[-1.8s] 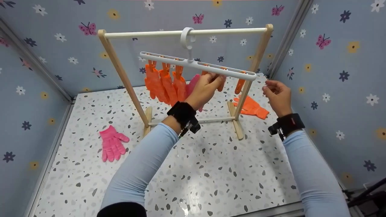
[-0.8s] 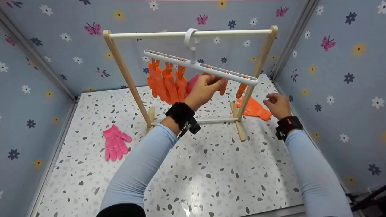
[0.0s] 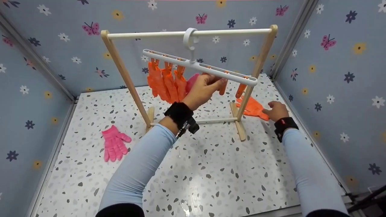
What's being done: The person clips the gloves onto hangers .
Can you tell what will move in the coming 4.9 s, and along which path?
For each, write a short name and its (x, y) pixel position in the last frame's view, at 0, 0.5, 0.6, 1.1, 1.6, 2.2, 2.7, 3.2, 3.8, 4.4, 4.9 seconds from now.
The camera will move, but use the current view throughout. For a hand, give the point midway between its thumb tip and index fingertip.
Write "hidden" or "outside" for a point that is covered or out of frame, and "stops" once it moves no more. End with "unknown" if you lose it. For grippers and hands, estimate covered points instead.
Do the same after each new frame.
orange glove: (253, 108) (253, 108) (252, 107) (252, 107) (254, 107) (255, 107) (256, 107) (262, 103) (264, 104) (260, 106) (258, 106)
right hand: (261, 105) (260, 108) (260, 108) (258, 112) (259, 112) (258, 114) (260, 115) (263, 108) (263, 104) (262, 98) (259, 95)

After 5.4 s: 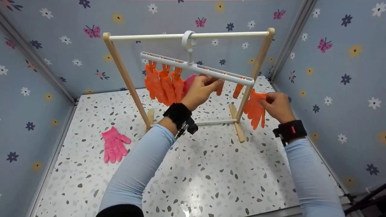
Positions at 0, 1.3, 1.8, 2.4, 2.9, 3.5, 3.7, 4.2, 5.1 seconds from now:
orange glove: (255, 108) (242, 114) (232, 116) (226, 117) (221, 116) (218, 114) (217, 114) (215, 112) (213, 110)
right hand: (254, 96) (241, 102) (232, 105) (225, 105) (220, 103) (219, 102) stops

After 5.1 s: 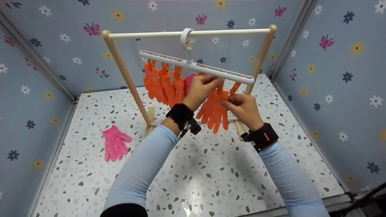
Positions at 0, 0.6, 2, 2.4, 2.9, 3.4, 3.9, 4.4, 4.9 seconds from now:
left hand: (219, 76) (218, 75) (217, 77) (216, 80) (207, 82) (195, 89) (183, 94) (165, 100) (148, 106)
right hand: (218, 99) (228, 95) (232, 82) stops

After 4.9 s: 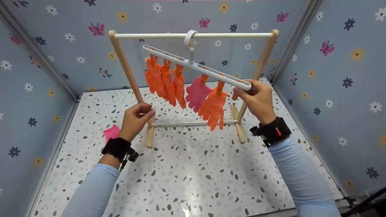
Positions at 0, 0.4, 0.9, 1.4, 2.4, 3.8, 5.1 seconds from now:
pink glove: (112, 134) (112, 134) (112, 134) (112, 134) (119, 141) (121, 140) (120, 144)
left hand: (150, 106) (138, 109) (120, 111) (116, 114) (106, 123) (108, 135) (110, 138)

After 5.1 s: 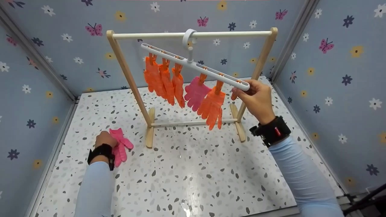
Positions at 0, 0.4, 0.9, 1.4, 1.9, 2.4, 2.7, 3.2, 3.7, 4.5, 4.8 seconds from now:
pink glove: (120, 145) (120, 145) (120, 145) (119, 141) (118, 133) (117, 130) (119, 129) (125, 126) (132, 125) (144, 124) (148, 123)
left hand: (110, 139) (111, 140) (110, 139) (109, 135) (108, 126) (109, 123) (111, 123) (118, 120) (125, 115) (137, 115) (141, 116)

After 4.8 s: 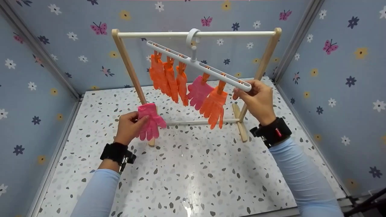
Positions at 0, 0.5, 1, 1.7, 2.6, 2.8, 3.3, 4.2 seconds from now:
pink glove: (151, 121) (162, 120) (172, 120) (185, 120) (205, 120) (210, 121) (219, 122) (222, 123)
left hand: (144, 114) (155, 115) (166, 114) (179, 114) (199, 113) (203, 114) (212, 116) (215, 115)

